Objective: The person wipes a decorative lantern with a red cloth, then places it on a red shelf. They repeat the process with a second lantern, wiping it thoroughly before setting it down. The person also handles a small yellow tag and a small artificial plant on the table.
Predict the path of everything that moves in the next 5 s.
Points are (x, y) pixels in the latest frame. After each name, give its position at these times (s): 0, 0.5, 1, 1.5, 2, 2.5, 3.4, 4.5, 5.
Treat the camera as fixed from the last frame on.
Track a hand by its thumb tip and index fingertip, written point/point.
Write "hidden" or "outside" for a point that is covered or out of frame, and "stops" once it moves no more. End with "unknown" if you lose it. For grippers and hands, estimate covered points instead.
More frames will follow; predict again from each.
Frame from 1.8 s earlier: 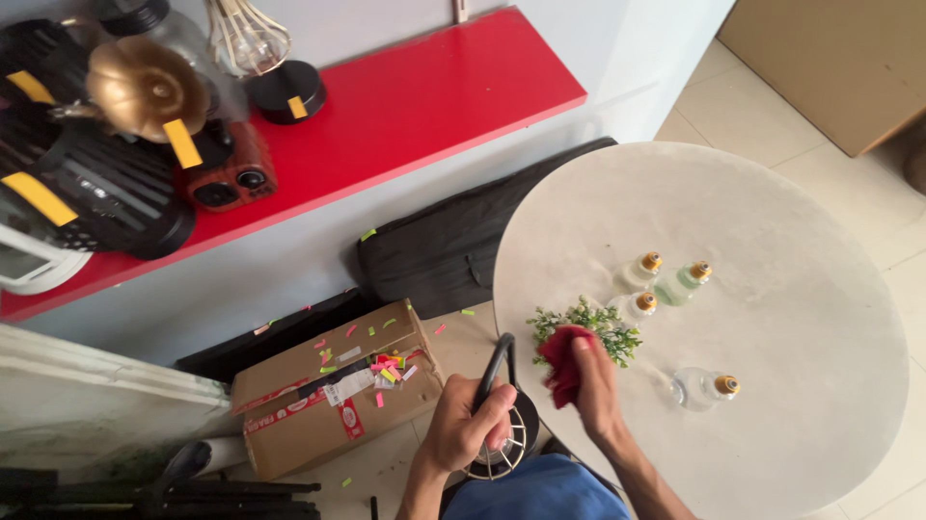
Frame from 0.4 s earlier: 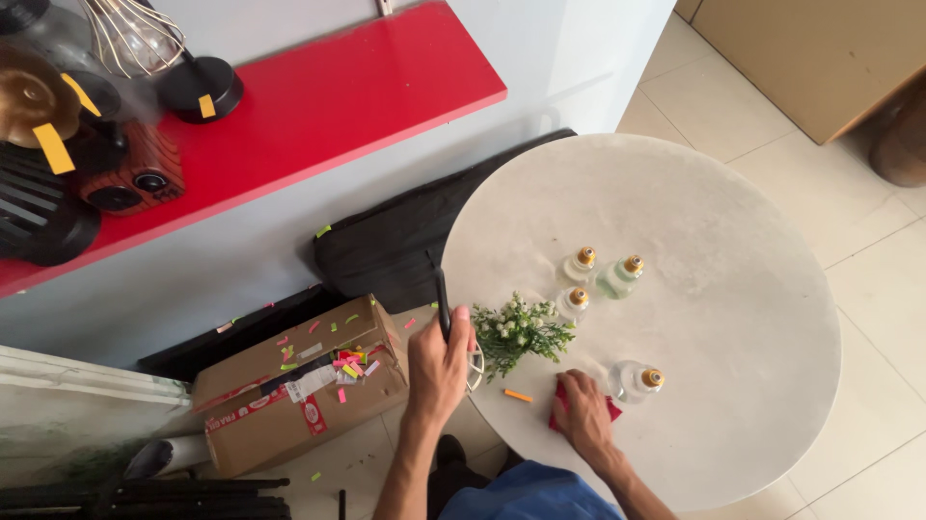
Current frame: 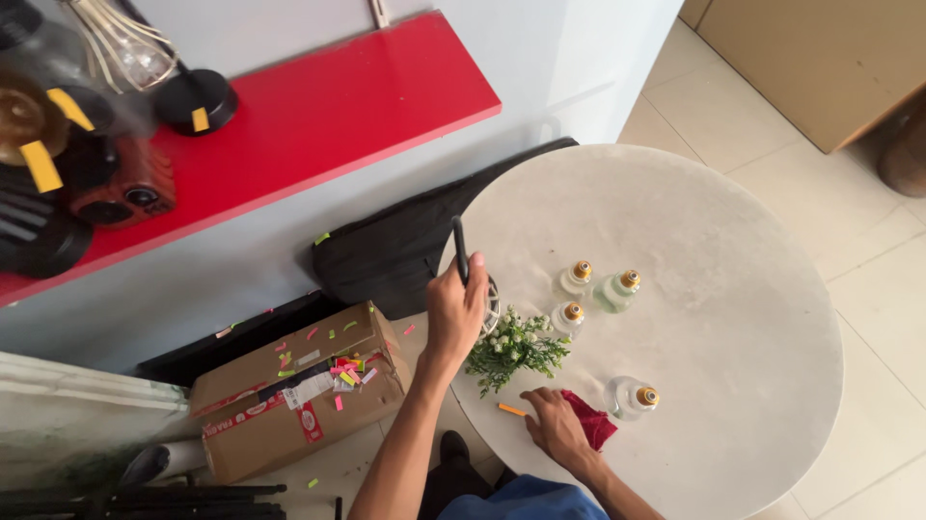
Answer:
black lantern with wire cage: (480, 300) (505, 272) (508, 272) (509, 277) (500, 276) stops
yellow sticky tag pad: (512, 410) (512, 410) (510, 407) (508, 413) (520, 341) (473, 350) (448, 354) (437, 362) (439, 364)
left hand: (480, 258)/(482, 283) (512, 222)/(516, 245) (519, 228)/(523, 247) (521, 235)/(522, 251) (488, 263)/(491, 263) (463, 347)/(474, 335) (439, 362)/(446, 343) (429, 369)/(443, 358) (429, 371)/(445, 360)
right hand: (529, 418)/(524, 395) (517, 423)/(513, 386) (513, 419)/(512, 399) (510, 419)/(509, 405) (522, 356)/(522, 335) (482, 353)/(478, 345) (456, 380)/(452, 359) (449, 389)/(444, 373) (450, 390)/(447, 376)

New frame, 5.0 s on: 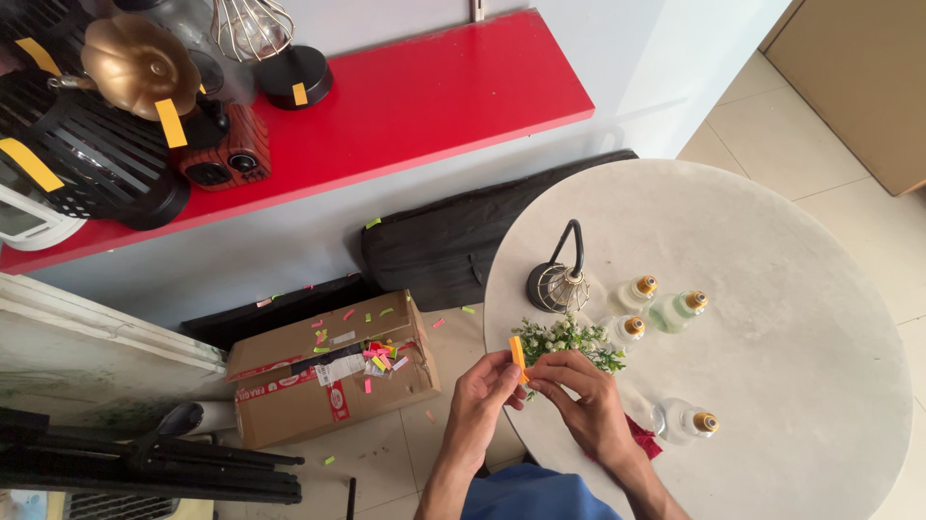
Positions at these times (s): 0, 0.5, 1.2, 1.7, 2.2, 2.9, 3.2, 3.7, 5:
yellow sticky tag pad: (518, 360) (526, 368) (527, 368) (532, 374) (537, 380) (577, 417) (572, 415) (576, 411) (570, 419)
single yellow tag: hidden (541, 365) (545, 369) (556, 365) (572, 362) (605, 366) (608, 368) (604, 371) (607, 392)
left hand: (515, 365)/(527, 357) (520, 373)/(531, 359) (528, 376)/(540, 368) (534, 379)/(546, 374) (541, 387)/(539, 379) (583, 423)/(577, 418) (576, 420)/(574, 415) (583, 393)/(586, 402) (587, 344)/(581, 336)
right hand: (534, 387)/(532, 372) (550, 369)/(547, 360) (559, 372)/(557, 368) (580, 365)/(572, 360) (594, 371)/(587, 364) (619, 392)/(612, 383) (616, 399)/(613, 386) (611, 402)/(609, 387) (616, 382)/(610, 373)

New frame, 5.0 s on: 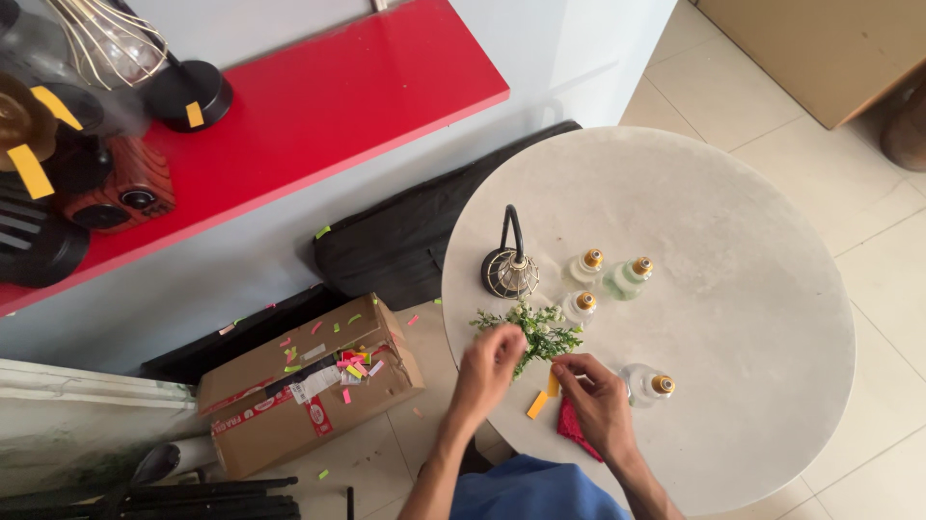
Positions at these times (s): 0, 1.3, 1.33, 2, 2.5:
black lantern with wire cage: (511, 267) (498, 256) (498, 255) (461, 292) (453, 308)
single yellow tag: (553, 383) (541, 389) (540, 388) (488, 359) (470, 360)
left hand: (524, 339)/(520, 331) (508, 248)/(501, 222) (506, 246)/(499, 220) (463, 278)/(456, 238) (451, 296)/(446, 252)
right hand: (559, 371)/(554, 363) (540, 373)/(538, 369) (539, 371)/(537, 366) (483, 344)/(488, 333) (461, 344)/(465, 323)

